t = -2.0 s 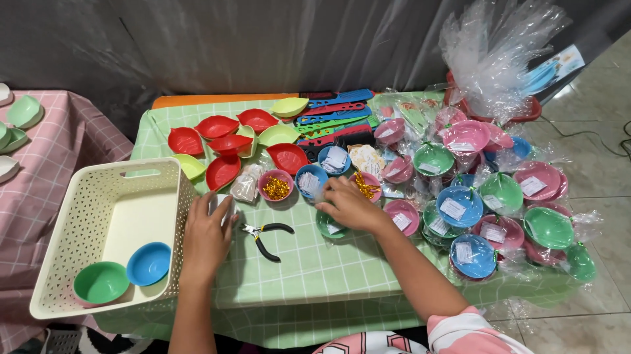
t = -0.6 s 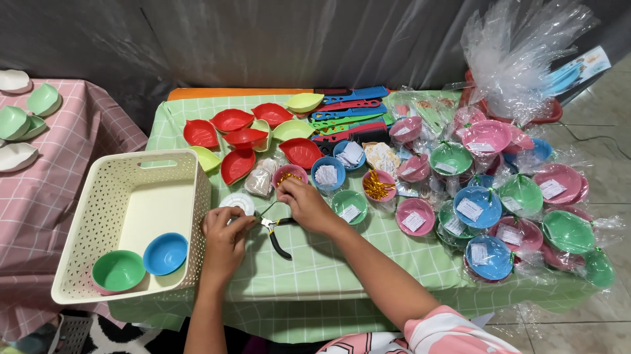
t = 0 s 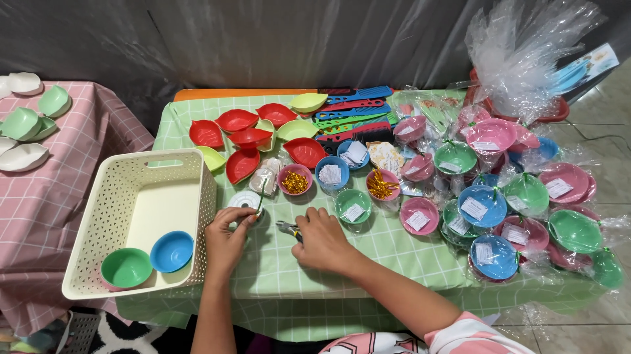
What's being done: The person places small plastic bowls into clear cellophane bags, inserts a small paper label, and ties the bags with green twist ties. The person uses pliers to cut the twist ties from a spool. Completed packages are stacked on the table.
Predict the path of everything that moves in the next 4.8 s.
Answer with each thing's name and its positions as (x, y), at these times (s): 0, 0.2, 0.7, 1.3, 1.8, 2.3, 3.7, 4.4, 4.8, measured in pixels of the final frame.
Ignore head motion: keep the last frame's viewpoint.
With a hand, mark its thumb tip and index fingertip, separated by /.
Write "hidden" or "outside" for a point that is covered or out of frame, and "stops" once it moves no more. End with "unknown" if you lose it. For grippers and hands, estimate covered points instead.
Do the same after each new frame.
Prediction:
green bowl in cellophane bag: (353, 206) (353, 206) (353, 206) (353, 206) (353, 206) (353, 206) (353, 206) (348, 203) (364, 176)
black and yellow pliers: (293, 230) (301, 215) (288, 216) (285, 216) (283, 216) (292, 209) (313, 225) stops
green twist tie: (262, 195) (264, 194) (268, 195) (271, 197) (275, 199) (277, 208) (327, 222) (377, 231) (377, 231)
left hand: (254, 216)/(255, 213) (257, 216)/(258, 213) (262, 214)/(264, 211) (264, 214)/(265, 212) (267, 214)/(267, 212) (270, 218)/(272, 216) (328, 225)/(327, 220) (331, 205)/(330, 190) (355, 161)/(335, 131)
right hand: (298, 244)/(301, 225) (299, 222)/(293, 214) (280, 219)/(275, 210) (277, 219)/(281, 220) (277, 218)/(285, 215) (284, 210)/(293, 218) (329, 218)/(328, 218) (376, 208)/(377, 197) (368, 148)/(353, 152)

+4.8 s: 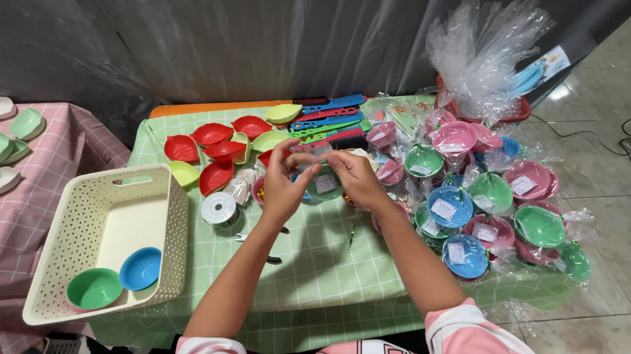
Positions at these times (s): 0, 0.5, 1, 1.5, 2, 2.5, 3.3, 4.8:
green bowl in cellophane bag: (324, 183) (318, 187) (321, 183) (324, 194) (321, 200) (323, 183) (324, 177) (303, 180)
left hand: (319, 168)/(298, 140) (319, 156)/(320, 152) (318, 164)/(311, 143) (318, 164)/(319, 157) (318, 165)/(319, 162) (321, 166)/(315, 147) (314, 159)/(316, 156) (302, 158)/(300, 154)
right hand: (331, 155)/(318, 160) (318, 164)/(321, 175) (325, 161)/(322, 166) (316, 174)/(317, 177) (315, 183)/(314, 186) (327, 156)/(315, 150) (330, 156)/(330, 149) (362, 242)/(342, 235)

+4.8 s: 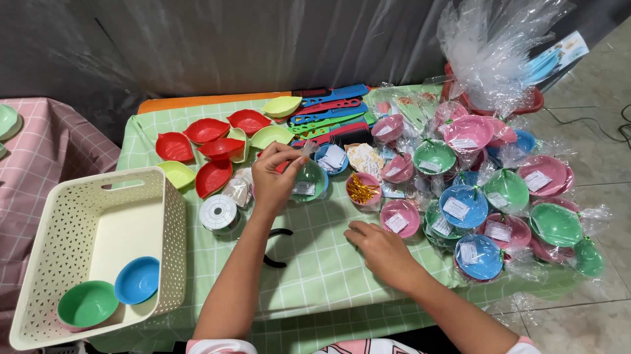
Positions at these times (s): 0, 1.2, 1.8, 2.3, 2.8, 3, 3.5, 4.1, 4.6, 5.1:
green bowl in cellophane bag: (308, 182) (320, 190) (320, 192) (315, 205) (320, 193) (319, 197) (320, 193) (322, 193) (332, 189) (335, 189)
green twist tie: (354, 241) (329, 165) (330, 167) (326, 182) (327, 169) (325, 174) (320, 173) (322, 172) (330, 169) (335, 171)
left hand: (307, 159)/(305, 155) (323, 166)/(321, 157) (325, 170)/(325, 161) (330, 188)/(318, 162) (320, 168)/(322, 154) (322, 176)/(323, 169) (319, 171)/(321, 171) (318, 171)/(316, 172) (335, 171)/(333, 178) (335, 173)/(331, 178)
right hand: (371, 245)/(350, 239) (332, 164)/(332, 161) (342, 165)/(334, 165) (327, 195)/(325, 179) (335, 177)/(332, 169) (331, 180)/(328, 172) (325, 175)/(323, 173) (327, 173)/(326, 173) (334, 168)/(335, 164) (338, 168)/(339, 163)

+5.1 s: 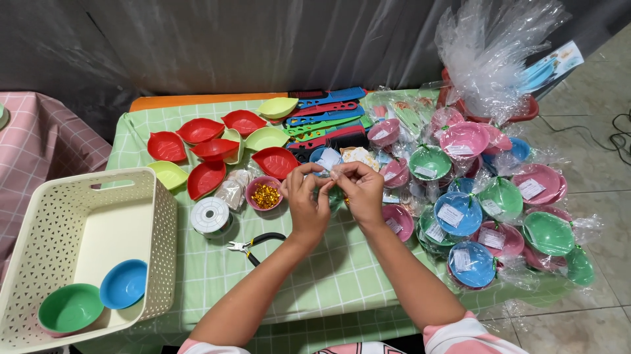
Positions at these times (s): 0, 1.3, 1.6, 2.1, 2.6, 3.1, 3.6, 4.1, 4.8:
green bowl in cellophane bag: (331, 195) (324, 196) (323, 195) (325, 217) (389, 211) (544, 189) (545, 192) stops
green twist tie: (331, 177) (323, 176) (325, 179) (334, 190) hidden hidden hidden hidden hidden
clear cellophane bag: hidden hidden hidden hidden hidden hidden (513, 89) (490, 58) (310, 219)
left hand: (332, 179)/(327, 184) (320, 173)/(320, 170) (321, 174)/(322, 178) (334, 186)/(334, 189) (346, 190)/(340, 161) (338, 189)/(335, 174) (333, 186)/(331, 174) (315, 171)/(324, 171) (309, 177)/(308, 167)
right hand: (334, 173)/(336, 168) (325, 176)/(325, 174) (330, 176)/(329, 179) (329, 187)/(333, 182) (398, 209)/(400, 188) (540, 188)/(559, 166) (505, 97)/(553, 82) (527, 61)/(524, 63) (321, 172)/(322, 166)

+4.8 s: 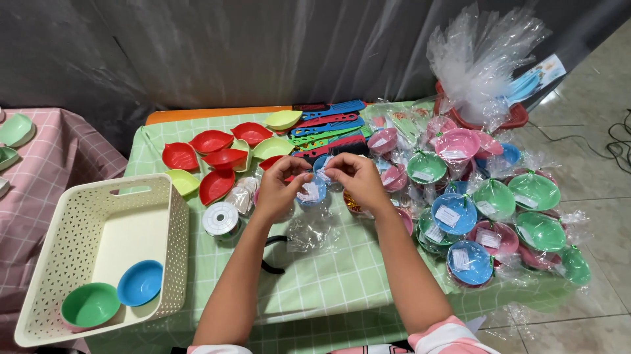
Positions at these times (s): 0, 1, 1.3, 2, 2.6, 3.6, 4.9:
clear cellophane bag: (314, 214) (327, 212) (328, 212) (345, 205) (334, 204) (330, 202) (363, 191)
blue plastic bowl: (140, 283) (140, 283) (146, 290) (244, 178) (326, 152) (342, 161) (361, 148)
left hand: (312, 175)/(311, 166) (152, 244)/(147, 228) (133, 273)/(158, 268) (219, 180)/(220, 150) (315, 160)/(308, 136) (329, 173)/(323, 157) (311, 167)/(316, 163)
right hand: (323, 171)/(323, 165) (328, 171)/(327, 175) (332, 169)/(330, 175) (329, 174)/(327, 178) (334, 164)/(340, 149) (359, 162)/(347, 144) (377, 149)/(373, 131)

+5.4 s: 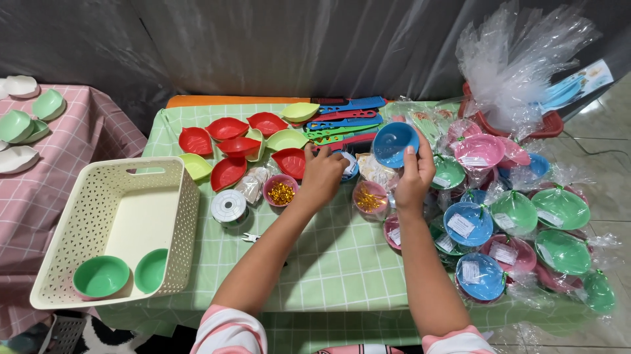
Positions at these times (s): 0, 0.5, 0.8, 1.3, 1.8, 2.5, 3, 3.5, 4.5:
clear cellophane bag: (383, 192) (386, 191) (368, 198) (350, 208) (352, 205) (349, 207) (347, 205) (348, 200) (337, 210)
blue plastic bowl: (395, 145) (403, 142) (377, 149) (346, 166) (348, 163) (347, 165) (349, 161) (349, 166) (342, 192)
small white paper label: hidden (344, 159) (341, 133) (345, 164) (343, 153) (349, 164) (348, 165) (348, 168) (340, 192)
left hand: (335, 172)/(346, 167) (339, 153)/(351, 145) (335, 136)/(332, 128) (334, 162)/(342, 159) (335, 152)/(335, 145) (339, 161)/(341, 160) (340, 154)/(343, 149) (346, 159)/(346, 145) (342, 157)/(339, 157)
right hand: (414, 147)/(416, 129) (420, 146)/(423, 129) (392, 154)/(390, 135) (357, 165)/(351, 147) (361, 163)/(356, 145) (358, 163)/(353, 146) (361, 162)/(359, 145) (363, 157)/(364, 152) (370, 159)/(368, 169)

